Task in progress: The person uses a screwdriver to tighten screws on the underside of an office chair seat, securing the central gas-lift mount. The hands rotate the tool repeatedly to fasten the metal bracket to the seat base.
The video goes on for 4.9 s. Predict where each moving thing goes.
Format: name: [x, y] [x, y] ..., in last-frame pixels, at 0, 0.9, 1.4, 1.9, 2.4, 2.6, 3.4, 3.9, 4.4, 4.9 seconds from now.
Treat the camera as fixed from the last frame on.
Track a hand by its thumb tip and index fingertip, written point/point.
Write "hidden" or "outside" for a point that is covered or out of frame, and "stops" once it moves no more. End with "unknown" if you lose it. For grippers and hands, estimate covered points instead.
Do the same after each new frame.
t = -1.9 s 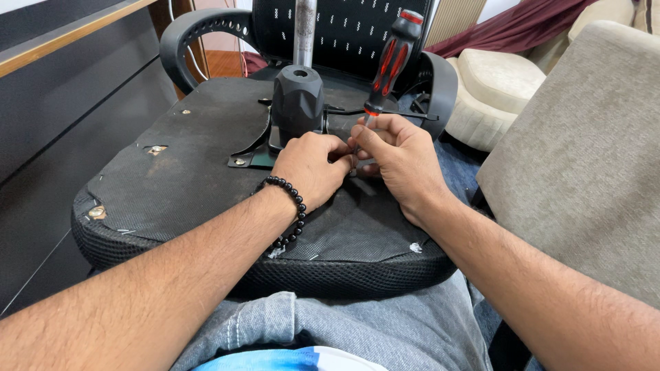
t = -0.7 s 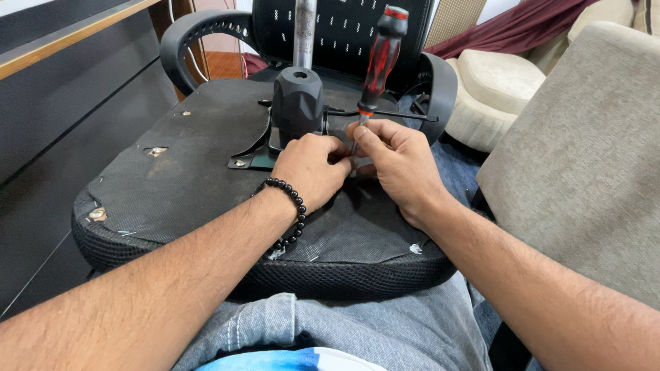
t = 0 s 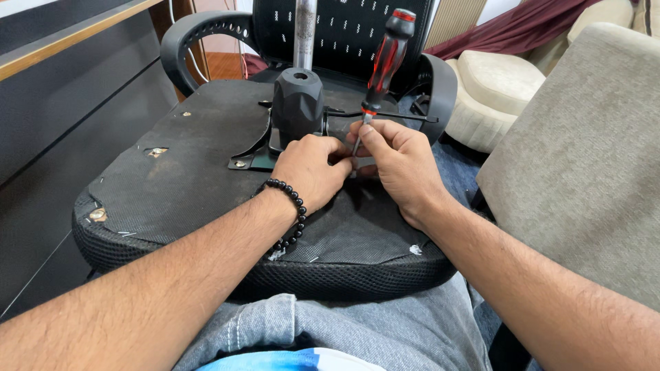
red and black screwdriver: [377, 87] [374, 86] [368, 90] [369, 85] [382, 88] [390, 94] [382, 91] [385, 91] stops
right hand: [364, 127]/[349, 131] [366, 124]/[350, 131] [351, 134]/[355, 139] [357, 134]/[346, 131] [355, 133]/[365, 140] [354, 131]/[365, 137] [357, 133]/[348, 143] [360, 132]/[351, 134] stops

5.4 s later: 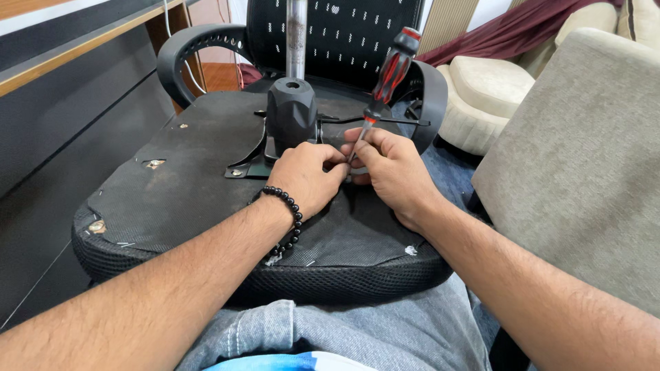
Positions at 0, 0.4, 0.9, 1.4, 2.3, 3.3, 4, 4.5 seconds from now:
red and black screwdriver: [379, 99] [372, 96] [372, 97] [365, 99] [354, 100] [386, 133] [364, 102] [371, 110]
left hand: [345, 169]/[343, 166] [345, 169]/[344, 164] [345, 168]/[343, 165] [348, 170]/[342, 167] [349, 165]/[348, 165] [357, 173]/[343, 175] [362, 146]/[354, 147] [361, 153]/[354, 158]
right hand: [356, 143]/[344, 140] [353, 144]/[343, 142] [349, 147]/[342, 141] [345, 150]/[351, 153] [347, 145]/[334, 142] [376, 102]/[403, 66] outside [348, 17]/[378, 66]

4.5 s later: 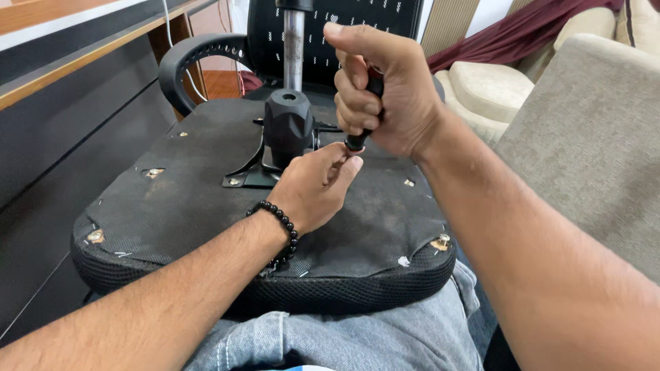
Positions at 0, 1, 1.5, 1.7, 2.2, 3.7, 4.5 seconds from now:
red and black screwdriver: [364, 122] [350, 115] [364, 115] [366, 114] [335, 97] [348, 127] [314, 120]
left hand: [357, 162]/[351, 166] [355, 158]/[343, 162] [355, 169]/[344, 170] [354, 165]/[348, 162] [341, 165]/[334, 180] [356, 159]/[345, 181] [345, 157]/[343, 177]
right hand: [339, 31]/[370, 78] [384, 7]/[361, 44] [370, 9]/[375, 81] [366, 26]/[384, 73] [351, 53]/[323, 84] [322, 41]/[359, 51] [289, 66]/[313, 77]

